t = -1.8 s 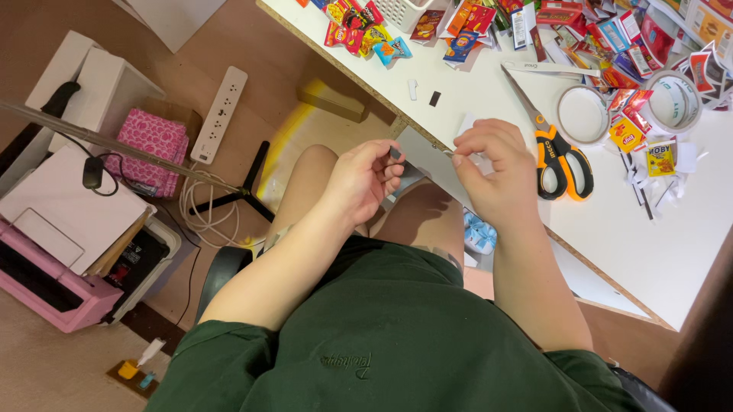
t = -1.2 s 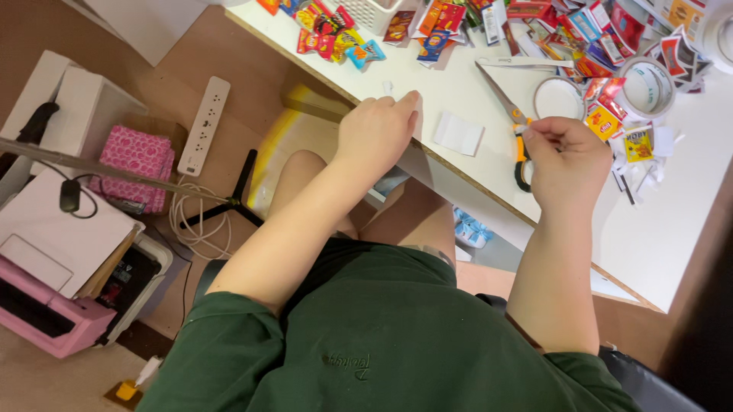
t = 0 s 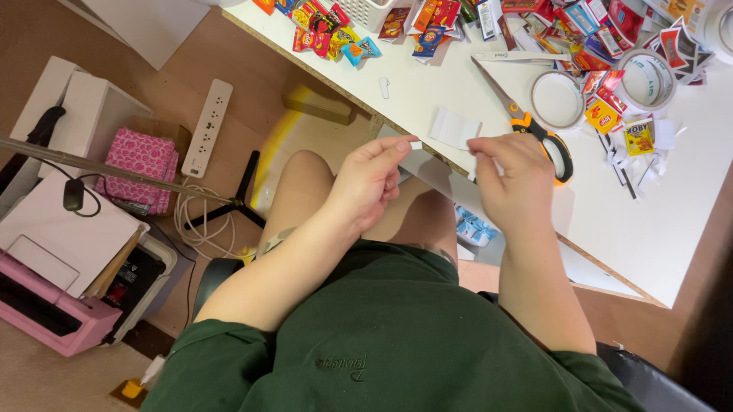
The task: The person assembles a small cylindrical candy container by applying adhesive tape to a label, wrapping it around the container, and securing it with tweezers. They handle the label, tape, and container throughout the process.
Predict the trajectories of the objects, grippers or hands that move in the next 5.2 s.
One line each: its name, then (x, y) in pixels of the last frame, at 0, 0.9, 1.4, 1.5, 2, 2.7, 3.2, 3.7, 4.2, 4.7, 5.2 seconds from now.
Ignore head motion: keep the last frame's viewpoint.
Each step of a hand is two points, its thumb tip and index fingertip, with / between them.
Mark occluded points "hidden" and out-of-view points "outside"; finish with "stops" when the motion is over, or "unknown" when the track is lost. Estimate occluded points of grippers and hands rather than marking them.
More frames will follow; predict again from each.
small black magnet strip: (415, 145) (423, 161) (412, 177) (397, 173) (399, 170) (402, 171) (411, 170) (413, 171) (402, 174) (407, 157) (412, 138)
left hand: (406, 145)/(414, 138) (416, 167)/(422, 158) (413, 163)/(414, 175) (396, 150)/(404, 161) (399, 162)/(406, 167) (401, 159)/(407, 165) (409, 160)/(411, 162) (411, 160)/(416, 162) (404, 154)/(414, 152) (399, 138)/(423, 132) (401, 147)/(415, 132)
right hand: (482, 152)/(470, 146) (431, 159)/(432, 159) (420, 183)/(421, 189) (433, 191)/(439, 193) (488, 170)/(486, 168) (502, 161)/(502, 161) (609, 145)/(612, 143) (589, 150)/(587, 150) (594, 145)/(601, 141) (409, 168)/(409, 159) (417, 152)/(415, 141)

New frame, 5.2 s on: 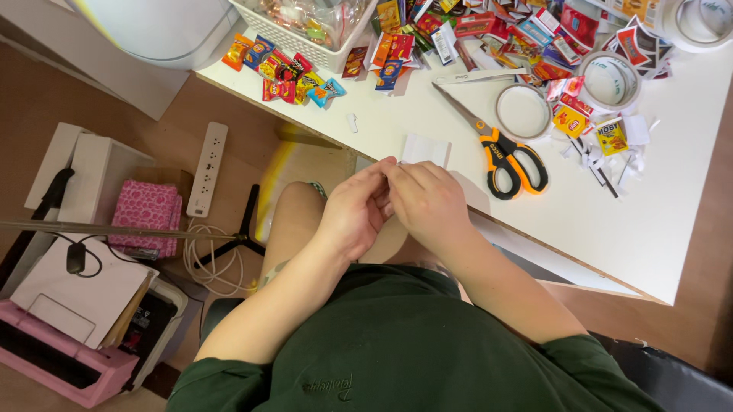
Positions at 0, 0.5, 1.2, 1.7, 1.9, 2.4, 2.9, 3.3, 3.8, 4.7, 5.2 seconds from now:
thin white tape roll: (523, 111) (523, 111) (523, 111) (523, 111) (523, 111) (524, 105) (525, 86) (454, 111) (462, 139) (449, 129) (465, 121)
small black magnet strip: (387, 168) (389, 149) (396, 143) stops
small black magnet strip: hidden (421, 146) (420, 149) (387, 152) (392, 155) stops
left hand: (379, 177)/(392, 160) (385, 155)/(385, 144) (363, 130)/(368, 125) (350, 154)/(351, 149) (356, 154)/(358, 146) (390, 166)/(393, 158) (390, 166)/(395, 159) (425, 175)/(423, 150) (414, 174)/(412, 155) (367, 158)/(376, 144) (396, 163)/(389, 163)
right hand: (392, 181)/(389, 171) (430, 151)/(431, 144) (432, 153)/(427, 142) (406, 155)/(398, 155) (432, 141)/(422, 138) (496, 121)/(506, 126) (527, 103)/(523, 102) (451, 142)/(458, 122) (446, 150)/(430, 141) (410, 155)/(421, 141) (421, 146)/(434, 134)

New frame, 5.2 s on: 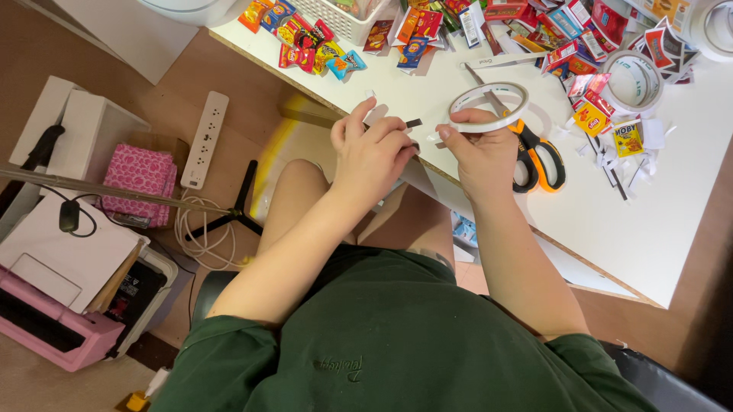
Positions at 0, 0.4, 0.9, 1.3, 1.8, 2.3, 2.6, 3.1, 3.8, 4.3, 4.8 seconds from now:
thin white tape roll: (488, 106) (489, 108) (455, 95) (450, 95) (448, 91) (450, 91) (452, 90) (479, 104) (488, 120) (548, 132) (527, 120)
left hand: (411, 144)/(404, 144) (392, 157)/(389, 151) (390, 169)/(405, 155) (392, 163)/(409, 149) (394, 163)/(411, 146) (394, 164)/(410, 146) (395, 162)/(409, 144) (417, 141)/(421, 138) (413, 141)/(420, 148) (368, 108)/(378, 113) (401, 118)/(406, 117)
right hand: (439, 129)/(452, 117) (447, 133)/(458, 121) (427, 140)/(428, 125) (428, 141)/(428, 126) (425, 137)/(423, 124) (422, 141)/(422, 122) (424, 135)/(426, 119) (434, 132)/(440, 119) (418, 147)/(433, 152) (456, 155)/(476, 164) (467, 135)/(485, 132)

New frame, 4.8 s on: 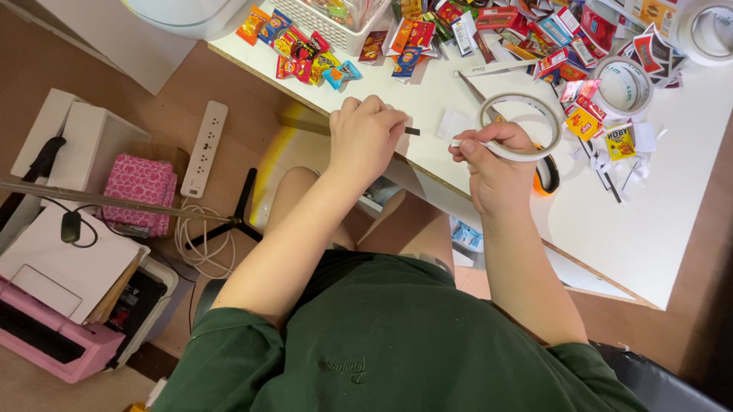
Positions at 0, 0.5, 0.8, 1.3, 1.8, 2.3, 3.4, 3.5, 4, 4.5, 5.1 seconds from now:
thin white tape roll: (519, 126) (502, 132) (493, 145) (494, 148) (514, 138) (511, 140) (490, 132) (489, 127) (472, 123) (470, 123) (464, 118)
small black magnet strip: (412, 130) (412, 130) (412, 130) (412, 130) (414, 148) hidden (413, 144) stops
left hand: (397, 126)/(402, 124) (427, 153)/(428, 152) (419, 161)/(417, 165) (413, 162)/(409, 166) (401, 165)/(408, 147) (403, 156)/(404, 154) (403, 145)/(403, 145) (395, 147)/(397, 145) (389, 158)/(396, 152) (396, 160)/(407, 148) (401, 153)/(403, 153)
right hand: (461, 141)/(479, 138) (435, 152)/(452, 149) (425, 157)/(438, 151) (429, 153)/(443, 143) (461, 137)/(476, 132) (460, 139)/(473, 135) (435, 140)/(446, 134) (429, 135)/(439, 128) (421, 140)/(425, 131) stops

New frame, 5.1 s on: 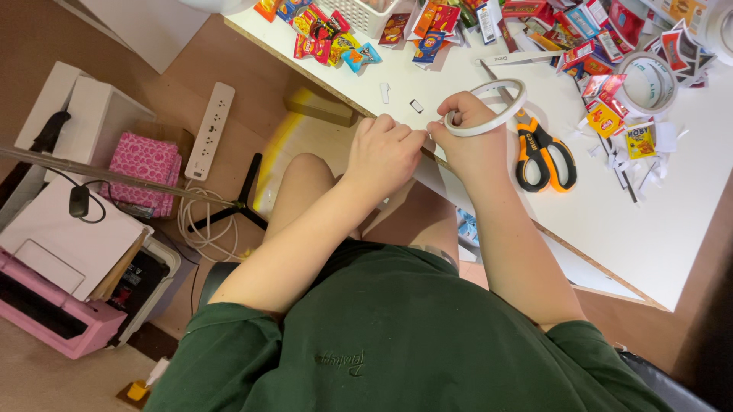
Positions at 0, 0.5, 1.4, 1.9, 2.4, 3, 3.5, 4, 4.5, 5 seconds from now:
thin white tape roll: (484, 108) (510, 122) (520, 136) (581, 142) (525, 119) (534, 108) (528, 110) (529, 105) (541, 95) (551, 95)
small black magnet strip: (428, 135) (444, 134) (447, 143) (438, 135) (429, 127) hidden hidden hidden (453, 141) (457, 145)
left hand: (417, 141)/(419, 141) (439, 137)/(442, 136) (438, 144)/(446, 149) (393, 113)/(401, 120) (424, 129)/(430, 125) (450, 157)/(452, 157) (444, 161)/(444, 159) (447, 156)/(450, 153) (447, 149)/(450, 139) (449, 150)/(448, 145)
right hand: (436, 129)/(440, 116) (448, 131)/(464, 121) (445, 146)/(471, 139) (496, 157)/(519, 136) (538, 136)/(545, 121) (518, 140)/(532, 129) (542, 133)/(533, 127) (553, 130)/(541, 124) (570, 129)/(559, 116) (546, 135)/(553, 130)

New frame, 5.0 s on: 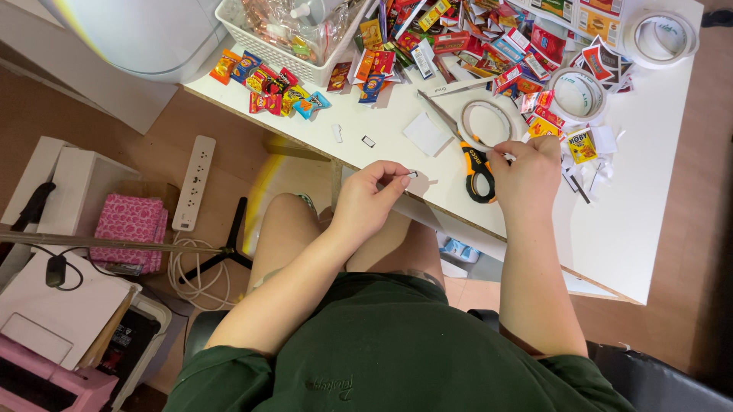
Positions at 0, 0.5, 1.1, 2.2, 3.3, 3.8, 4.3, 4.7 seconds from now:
small black magnet strip: (412, 174) (413, 175) (414, 184) (402, 180) (403, 184) (407, 188) (409, 186) (413, 186)
left hand: (405, 179)/(405, 175) (406, 180)/(407, 181) (404, 184)/(413, 188) (393, 185)/(403, 185) (392, 197)/(399, 190) (398, 198)/(405, 194) stops
right hand: (498, 153)/(502, 148) (462, 155)/(465, 150) (421, 170)/(414, 187) (409, 182)/(405, 180) (412, 186)/(406, 189) (422, 189)/(412, 187) (419, 188)/(415, 196) (429, 188)/(427, 194)

